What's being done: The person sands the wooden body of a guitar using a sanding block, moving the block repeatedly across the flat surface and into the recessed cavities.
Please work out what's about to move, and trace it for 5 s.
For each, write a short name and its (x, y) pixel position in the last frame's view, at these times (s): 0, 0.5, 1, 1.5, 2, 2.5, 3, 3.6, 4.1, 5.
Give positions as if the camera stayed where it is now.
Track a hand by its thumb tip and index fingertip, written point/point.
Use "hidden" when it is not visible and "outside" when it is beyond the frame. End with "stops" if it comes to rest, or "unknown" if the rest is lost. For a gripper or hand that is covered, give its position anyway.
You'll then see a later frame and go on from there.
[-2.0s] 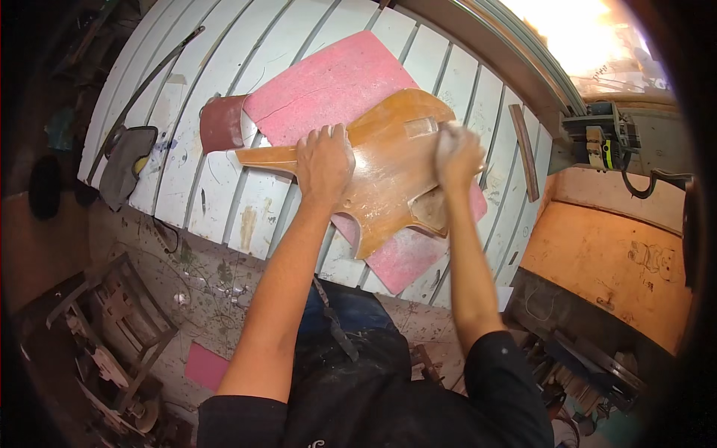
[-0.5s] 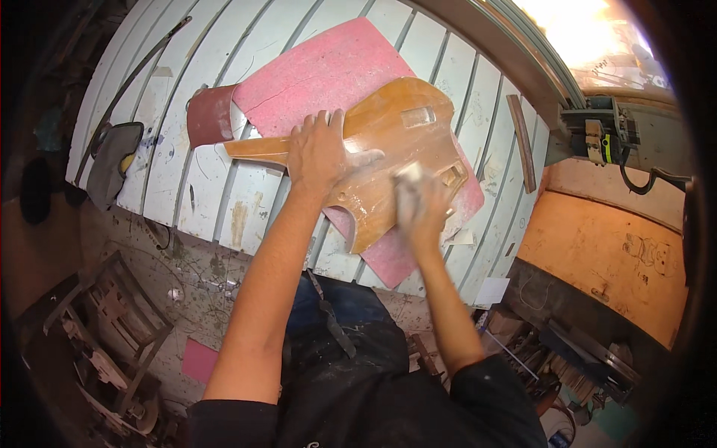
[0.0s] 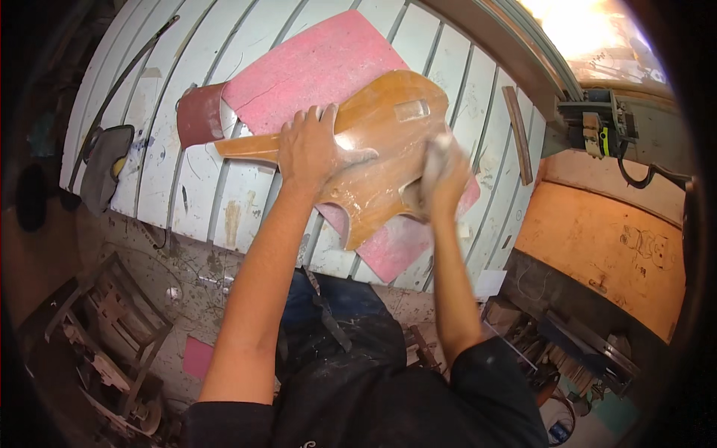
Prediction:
wooden guitar body: (372, 153) (371, 152) (370, 153) (373, 153) (373, 152) (368, 153) (376, 152) (375, 142) (362, 141) (364, 150)
small cream sanding block: (440, 143) (454, 136) (413, 164) (435, 148) (447, 118) (388, 148) (454, 97) (491, 268) (477, 202) (431, 202)
pink rectangular mat: (347, 125) (347, 125) (347, 125) (347, 125) (347, 125) (347, 125) (347, 125) (347, 125) (347, 125) (362, 133)
left hand: (371, 154)/(328, 104) (370, 155)/(327, 106) (368, 155)/(327, 106) (370, 150)/(327, 103) (372, 150)/(331, 105) (352, 125)/(324, 109) (338, 115)/(327, 103) (446, 171)/(424, 117) (349, 150)/(315, 116) (393, 123)/(371, 88)
right hand: (431, 154)/(433, 146) (433, 151)/(441, 142) (411, 175)/(413, 169) (424, 155)/(431, 150) (434, 122)/(440, 118) (391, 152)/(392, 146) (445, 98)/(448, 98) (497, 260)/(497, 257) (485, 193)/(482, 187) (426, 213)/(430, 201)

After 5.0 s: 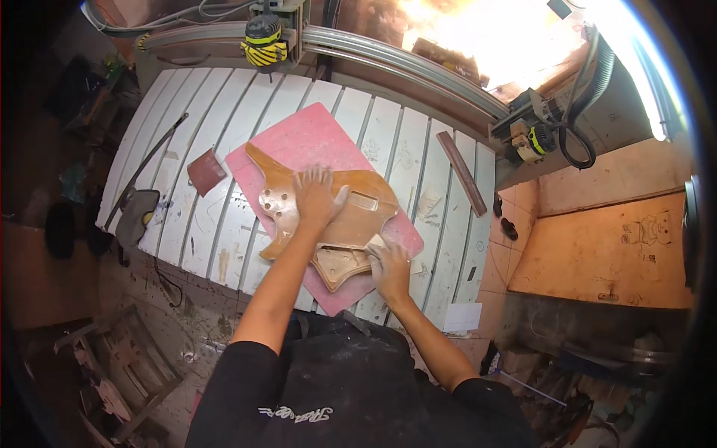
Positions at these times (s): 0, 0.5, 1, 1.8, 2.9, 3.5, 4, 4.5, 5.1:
small cream sanding block: (378, 246) (397, 203) (377, 242) (396, 206) (386, 247) (394, 215) (390, 228) (385, 205) (373, 222)
left hand: (342, 189)/(323, 165) (354, 193)/(336, 170) (355, 197)/(334, 170) (353, 196)/(334, 168) (349, 194)/(331, 167) (350, 194)/(332, 167) (347, 187)/(324, 163) stops
right hand: (374, 255)/(377, 245) (392, 213)/(395, 210) (378, 245)/(381, 237) (389, 221)/(388, 214) (387, 260)/(385, 254) (390, 225)/(391, 219) (388, 239)/(389, 235) (379, 219)/(382, 214) (371, 230)/(372, 226)

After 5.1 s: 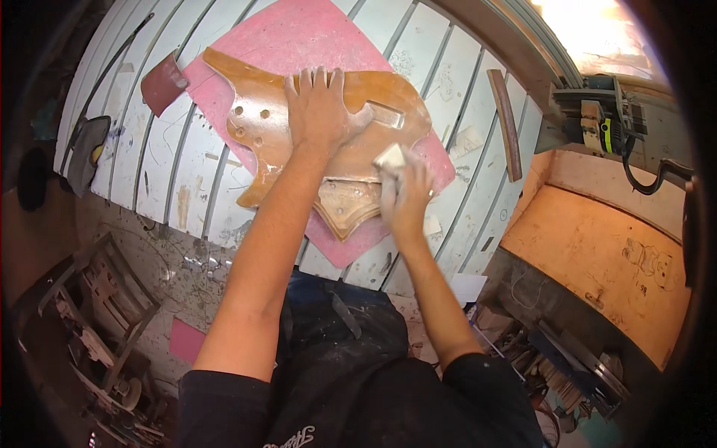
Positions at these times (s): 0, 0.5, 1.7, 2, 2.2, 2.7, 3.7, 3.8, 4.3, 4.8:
wooden guitar body: (327, 141) (329, 141) (328, 139) (325, 139) (335, 138) (330, 132) (322, 128) (320, 129) (326, 126) (321, 122)
small cream sanding block: (391, 160) (426, 107) (427, 115) (418, 119) (454, 103) (461, 225) (454, 222) (445, 217) (459, 243) (448, 247)
left hand: (365, 106)/(335, 67) (367, 106)/(339, 69) (367, 104)/(339, 66) (366, 105)/(337, 67) (377, 109)/(354, 70) (409, 158)/(411, 109) (325, 138)/(294, 102) (391, 184)/(378, 136) (358, 156)/(329, 113) (281, 131)/(248, 94)
right hand: (386, 171)/(389, 165) (414, 114)/(420, 111) (420, 123)/(428, 113) (404, 124)/(414, 120) (446, 103)/(450, 102) (461, 224)/(464, 218) (456, 216)/(457, 211) (449, 214)/(450, 207) (462, 235)/(462, 228) (456, 239)/(453, 232)

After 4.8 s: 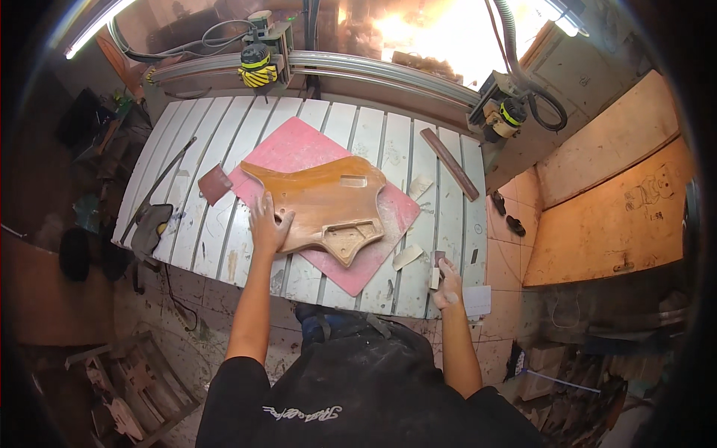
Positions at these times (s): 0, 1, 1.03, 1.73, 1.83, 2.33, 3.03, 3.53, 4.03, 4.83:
wooden guitar body: (318, 205) (343, 222) (338, 225) (347, 218) stops
small cream sanding block: (437, 267) (378, 201) (382, 190) (374, 204) (390, 186) (365, 212) (372, 208) (349, 242) (371, 207) (361, 219)
pink rectangular mat: (320, 202) (326, 222) (320, 225) (325, 224) stops
left hand: (294, 215)/(268, 193) (323, 213)/(301, 198) (323, 215)/(301, 200) (340, 216)/(344, 189) (341, 211)/(345, 185) (339, 207)/(341, 182) (338, 204)/(338, 186) (333, 203)/(338, 184) (338, 201)/(340, 188) (338, 199)/(338, 189)
right hand: (439, 256)/(436, 254) (362, 223)/(363, 217) (370, 207)/(372, 202) (370, 210)/(374, 206) (379, 201)/(383, 196) (364, 213)/(367, 207) (365, 217)/(371, 212) (346, 244)/(353, 240) (364, 215)/(371, 210) (352, 226)/(361, 222)

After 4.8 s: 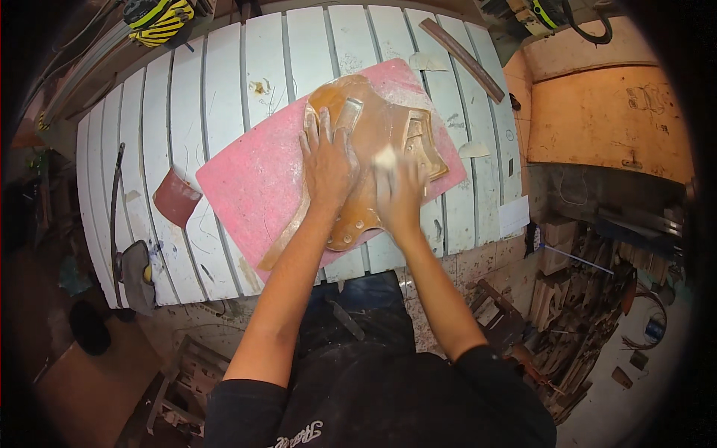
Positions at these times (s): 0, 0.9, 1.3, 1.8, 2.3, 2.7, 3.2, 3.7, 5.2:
small cream sanding block: (387, 159) (402, 188) (398, 211) (399, 218) (401, 180) (401, 198) (404, 230) (407, 198) (423, 183)
right hand: (379, 171)/(387, 162) (392, 205)/(400, 199) (392, 223)/(398, 218) (392, 220)/(397, 214) (395, 207)/(397, 205) (399, 220)/(400, 212) (404, 235)/(404, 229) (406, 219)/(406, 213) (414, 195)/(418, 192)

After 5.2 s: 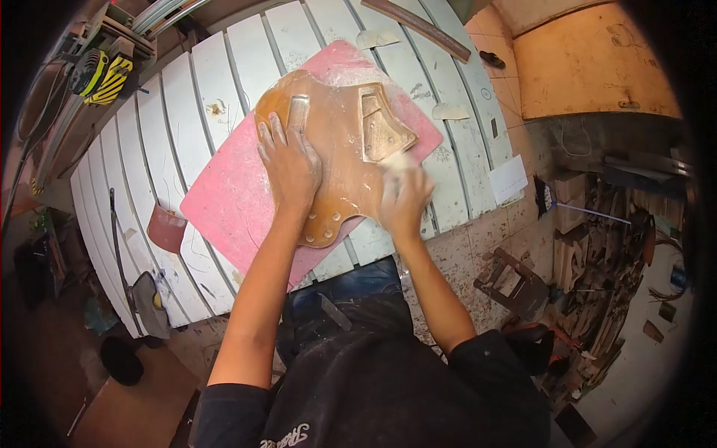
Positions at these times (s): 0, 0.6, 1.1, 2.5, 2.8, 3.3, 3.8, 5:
small cream sanding block: (397, 164) (406, 151) (402, 153) (387, 183) (388, 184) (382, 150) (386, 199) (379, 200)
right hand: (389, 177)/(393, 173) (393, 168)/(397, 165) (386, 175)/(388, 169) (379, 186)/(384, 182) (383, 193)/(387, 186) (378, 175)/(383, 171) (380, 204)/(385, 196) (376, 207)/(373, 200)

